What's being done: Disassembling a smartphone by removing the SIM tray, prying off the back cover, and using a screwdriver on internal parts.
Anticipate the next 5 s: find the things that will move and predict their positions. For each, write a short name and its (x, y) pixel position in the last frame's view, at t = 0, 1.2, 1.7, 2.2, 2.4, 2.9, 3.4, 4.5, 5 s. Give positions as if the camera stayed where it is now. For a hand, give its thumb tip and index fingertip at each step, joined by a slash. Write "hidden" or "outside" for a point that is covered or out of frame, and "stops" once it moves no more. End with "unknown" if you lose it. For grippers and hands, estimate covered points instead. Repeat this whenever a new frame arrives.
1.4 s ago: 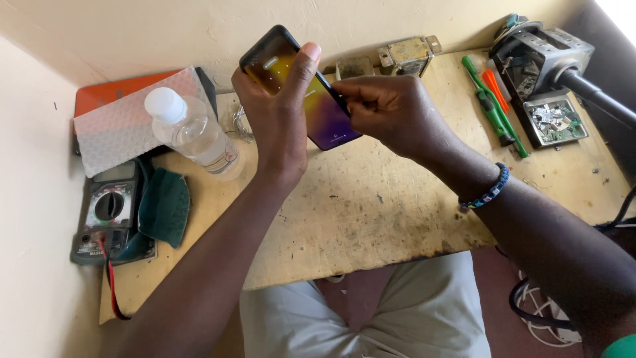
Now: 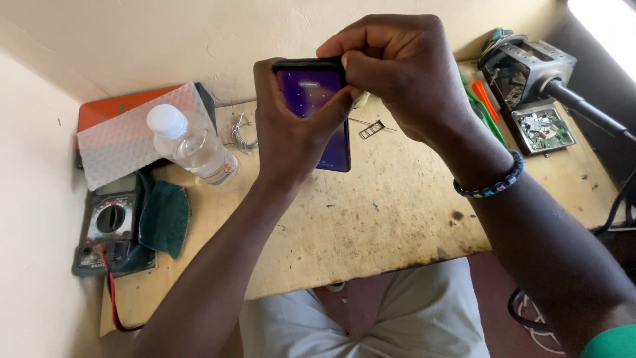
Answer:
black Samsung smartphone: (316, 114) (341, 91) (316, 89) (319, 95) (317, 98) (309, 104) (303, 104) (325, 103) (322, 110)
left hand: (357, 94)/(304, 74) (316, 68)/(305, 89) (280, 52)/(307, 74) (284, 59)/(309, 82) (286, 59)/(297, 81) (284, 63)/(274, 76) (287, 69)/(266, 72) (323, 110)/(307, 35) (358, 108)/(292, 36)
right hand: (345, 59)/(321, 60) (366, 66)/(356, 34) (360, 93)/(348, 47) (363, 84)/(343, 56) (364, 79)/(347, 70) (363, 91)/(346, 85) (355, 107)/(338, 92) (345, 92)/(315, 64) (341, 79)/(316, 45)

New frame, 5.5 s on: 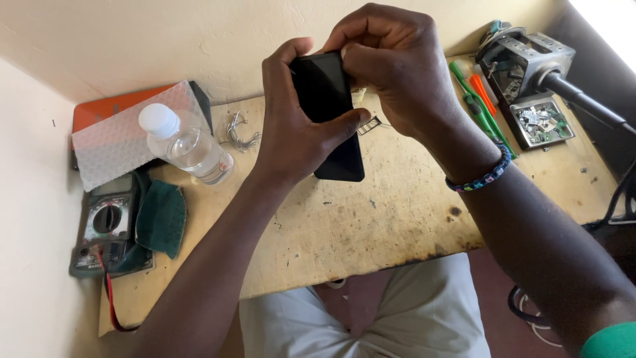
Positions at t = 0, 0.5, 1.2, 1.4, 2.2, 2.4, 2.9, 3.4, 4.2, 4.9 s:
black Samsung smartphone: (328, 114) (330, 118) (314, 112) (306, 105) (310, 105) (310, 105) (318, 109) (311, 120) (297, 132) (288, 121)
black phone back cover: hidden hidden hidden hidden hidden hidden hidden (340, 112) (351, 129) (353, 147)
left hand: (365, 113)/(307, 44) (366, 109)/(317, 54) (332, 87)/(289, 47) (318, 78)/(277, 45) (323, 76)/(259, 54) (324, 77)/(260, 54) (324, 80)/(313, 75) (310, 94)/(308, 102) (279, 96)/(283, 108) (266, 88)/(306, 71)
right hand: (347, 58)/(329, 50) (346, 63)/(325, 57) (341, 97)/(316, 63) (357, 152)/(318, 93) (343, 155)/(313, 113) (347, 153)/(314, 110) (362, 173)/(312, 104) (351, 150)/(313, 110) (342, 92)/(341, 99) (361, 115)/(352, 99)

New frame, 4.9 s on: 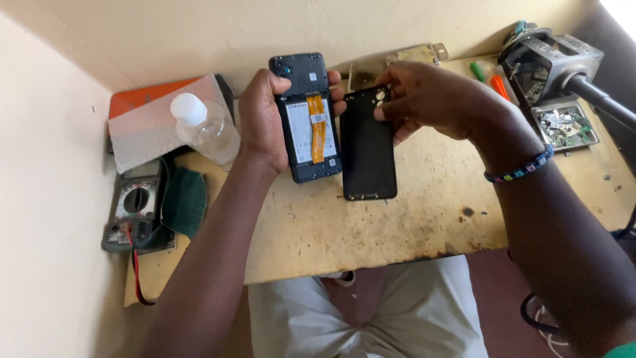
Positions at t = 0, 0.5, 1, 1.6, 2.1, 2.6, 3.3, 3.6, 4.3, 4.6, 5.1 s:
black Samsung smartphone: (306, 118) (309, 123) (315, 129) (349, 127) (357, 136) (349, 138) (330, 151) (326, 146) (329, 151) (326, 153) (323, 154)
black phone back cover: (368, 144) (357, 173) (359, 180) (363, 169) stops
green and black screwdriver: (501, 115) (501, 115) (501, 115) (501, 115) (499, 119) (471, 89) (376, 9) (385, 12) (386, 44) (377, 56) (380, 59)
left hand: (287, 86)/(326, 71) (292, 87)/(335, 78) (302, 93)/(346, 88) (337, 88)/(378, 83) (344, 98)/(384, 89) (334, 86)/(368, 78) (301, 70)/(344, 85) (296, 69)/(345, 91) (304, 75)/(353, 106) (303, 75)/(352, 104) (297, 71)/(349, 106)
right hand: (377, 115)/(369, 98) (372, 127)/(360, 120) (366, 137)/(368, 135) (470, 87)/(472, 85) (485, 100)/(499, 97) (447, 89)/(441, 79) (394, 57)/(387, 19) (389, 36)/(402, 27) (362, 82)/(368, 81) (372, 90)/(365, 92) (372, 87)/(350, 73)

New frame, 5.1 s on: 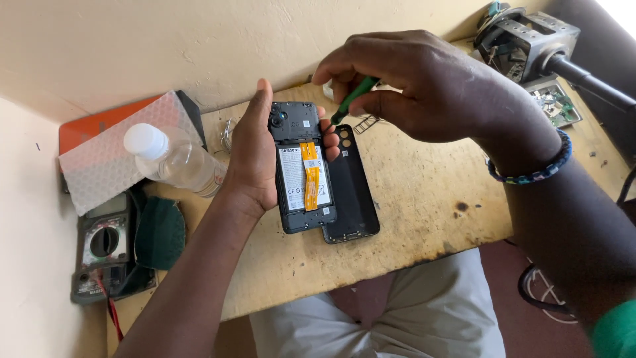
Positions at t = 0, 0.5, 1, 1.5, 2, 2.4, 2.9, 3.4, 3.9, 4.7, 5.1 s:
black Samsung smartphone: (302, 167) (301, 168) (299, 166) (297, 166) (296, 165) (296, 165) (286, 171) (296, 184) (299, 179) (314, 186) (318, 186)
green and black screwdriver: (354, 96) (345, 100) (349, 104) (348, 97) (345, 99) (349, 100) (358, 113) (373, 94) (362, 88) (354, 88) (352, 88)
left hand: (262, 80)/(324, 112) (268, 79)/(327, 115) (264, 79)/(326, 116) (269, 82)/(326, 118) (267, 82)/(324, 116) (267, 81)/(324, 116) (277, 84)/(330, 131) (300, 96)/(344, 136) (290, 102)/(333, 120) (293, 119)/(331, 122) (295, 119)/(331, 118)
right hand: (347, 96)/(320, 82) (342, 119)/(326, 79) (331, 101)/(327, 95) (329, 111)/(336, 90) (330, 117)/(334, 86) (359, 94)/(336, 100) (367, 112)/(345, 125) (378, 99)/(365, 99) (376, 86)/(364, 90) (365, 89)/(348, 95) (369, 87)/(346, 95)

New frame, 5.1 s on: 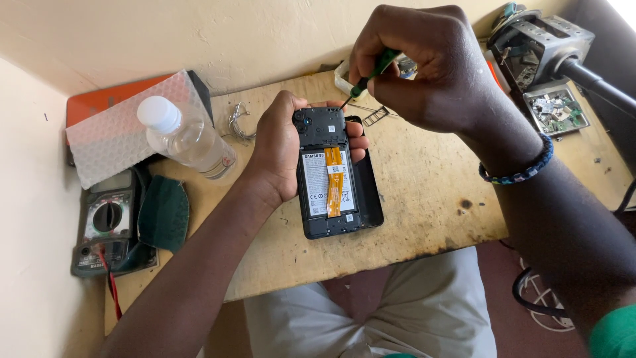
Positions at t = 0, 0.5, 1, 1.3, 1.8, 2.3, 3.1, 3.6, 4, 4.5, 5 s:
green and black screwdriver: (373, 71) (372, 68) (373, 66) (372, 57) (378, 56) (377, 65) (376, 66) (375, 62) (377, 61) (376, 62) (371, 104)
left hand: (308, 105)/(343, 107) (305, 104)/(342, 106) (306, 102)/(344, 106) (305, 101)/(344, 105) (308, 106)/(345, 109) (305, 103)/(343, 109) (303, 100)/(342, 106) (301, 100)/(340, 103) (302, 99)/(341, 103) (302, 99)/(341, 105) (312, 106)/(351, 117)
right hand: (386, 74)/(364, 80) (339, 64)/(368, 55) (342, 75)/(356, 65) (338, 79)/(359, 48) (348, 60)/(362, 35) (348, 56)/(355, 48) (354, 61)/(357, 49) (363, 78)/(367, 47) (355, 71)/(372, 48) (382, 67)/(368, 59) (377, 111)/(359, 112)

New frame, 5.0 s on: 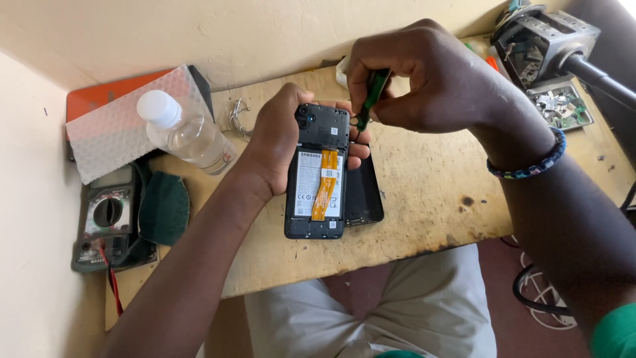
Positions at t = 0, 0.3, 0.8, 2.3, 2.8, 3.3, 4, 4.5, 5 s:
black Samsung smartphone: (317, 171) (317, 174) (321, 173) (323, 168) (325, 168) (325, 167) (324, 167) (308, 160) (310, 171)
green and black screwdriver: (372, 97) (372, 97) (370, 65) (354, 63) (358, 68) (356, 61) (359, 61) (383, 80) (372, 89)
left hand: (312, 100)/(351, 112) (314, 103)/(353, 118) (317, 100)/(357, 115) (306, 93)/(347, 101) (306, 95)/(347, 104) (305, 95)/(348, 104) (307, 94)/(347, 103) (291, 89)/(337, 97) (309, 100)/(352, 118)
right hand: (377, 105)/(360, 106) (376, 103)/(359, 104) (363, 74)/(366, 66) (364, 59)/(341, 54) (337, 61)/(348, 44) (339, 86)/(352, 44) (351, 67)/(347, 57) (377, 87)/(370, 81) (364, 96)/(361, 86)

